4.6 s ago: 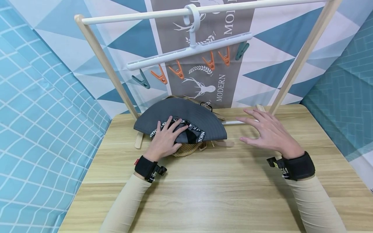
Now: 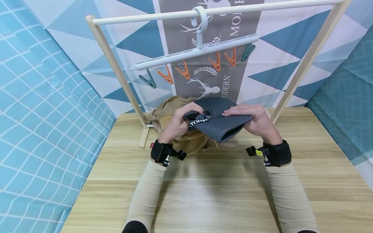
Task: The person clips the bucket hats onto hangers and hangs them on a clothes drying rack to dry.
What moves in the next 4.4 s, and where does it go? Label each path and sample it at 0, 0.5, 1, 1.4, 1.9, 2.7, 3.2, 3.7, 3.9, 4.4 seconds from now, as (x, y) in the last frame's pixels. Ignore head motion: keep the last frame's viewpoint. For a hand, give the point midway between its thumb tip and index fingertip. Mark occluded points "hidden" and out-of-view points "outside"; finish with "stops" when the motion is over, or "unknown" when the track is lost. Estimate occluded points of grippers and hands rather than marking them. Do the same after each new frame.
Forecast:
dark gray bucket hat: (219, 119) (224, 118) (234, 114) (227, 117) (221, 121) (213, 115) (211, 119) (211, 120) (211, 119) (219, 111)
left hand: (191, 117) (197, 112) (200, 112) (204, 113) (211, 124) (200, 114) (196, 120) (195, 121) (197, 119) (183, 106)
right hand: (226, 116) (232, 111) (247, 106) (238, 108) (230, 114) (242, 101) (242, 101) (237, 112) (237, 111) (248, 106)

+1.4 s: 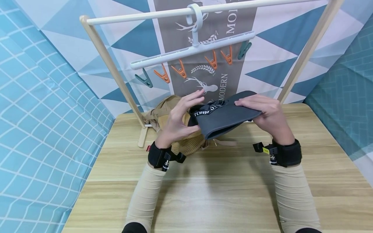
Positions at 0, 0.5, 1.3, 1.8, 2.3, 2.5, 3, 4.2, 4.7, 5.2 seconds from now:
dark gray bucket hat: (224, 115) (219, 119) (210, 114) (208, 118) (208, 119) (208, 118) (216, 110) (216, 110) (214, 109) (210, 98)
left hand: (201, 112) (209, 122) (197, 113) (193, 119) (192, 120) (194, 118) (179, 105) (183, 104) (170, 96) (161, 98)
right hand: (235, 106) (227, 112) (239, 99) (239, 99) (234, 110) (234, 109) (245, 103) (244, 104) (247, 102) (249, 100)

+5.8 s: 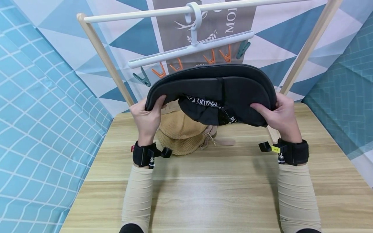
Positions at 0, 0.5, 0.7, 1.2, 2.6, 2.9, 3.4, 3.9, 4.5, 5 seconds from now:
dark gray bucket hat: (213, 93) (220, 97) (225, 98) (230, 105) (227, 112) (226, 114) (220, 114) (213, 110) (207, 109) (206, 109)
left hand: (160, 98) (165, 95) (167, 95) (155, 88) (192, 106) (191, 115) (180, 108) (172, 101) (173, 102) (179, 105)
right hand: (253, 103) (259, 96) (266, 92) (270, 92) (265, 90) (263, 91) (259, 95) (251, 103) (250, 107) (250, 103)

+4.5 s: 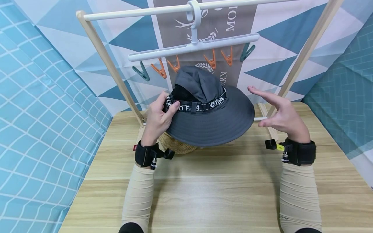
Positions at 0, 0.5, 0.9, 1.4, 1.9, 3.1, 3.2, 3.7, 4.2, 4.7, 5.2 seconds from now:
dark gray bucket hat: (207, 109) (205, 109) (207, 107) (211, 105) (219, 105) (219, 106) (219, 106) (214, 112) stops
left hand: (172, 101) (178, 105) (181, 110) (181, 109) (177, 108) (184, 104) (185, 103) (180, 111) (174, 113) (177, 113) (182, 115)
right hand: (250, 106) (250, 103) (249, 102) (249, 102) (248, 101) (249, 108) (248, 107) (242, 110) (238, 111) (233, 105) (232, 114)

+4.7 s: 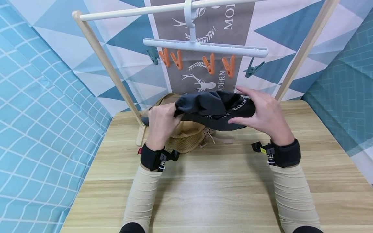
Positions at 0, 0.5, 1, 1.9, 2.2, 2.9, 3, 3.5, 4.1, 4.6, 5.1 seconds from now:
left hand: (175, 113) (180, 114) (181, 114) (184, 116) (185, 117) (183, 117) (183, 115) (191, 109) (192, 109) (196, 105) (187, 108)
right hand: (231, 104) (230, 113) (229, 112) (231, 110) (228, 110) (236, 108) (236, 108) (236, 110) (232, 113) (231, 113) (239, 108)

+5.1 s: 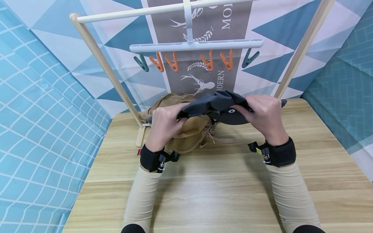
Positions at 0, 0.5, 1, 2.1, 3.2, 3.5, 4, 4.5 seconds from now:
dark gray bucket hat: (214, 106) (209, 104) (195, 95) (189, 103) (192, 105) stops
left hand: (186, 108) (174, 111) (155, 106) (159, 106) (162, 109) (162, 108) (162, 108) (158, 107)
right hand: (238, 107) (233, 103) (241, 92) (251, 80) (304, 49) (303, 50) (300, 43) (299, 44)

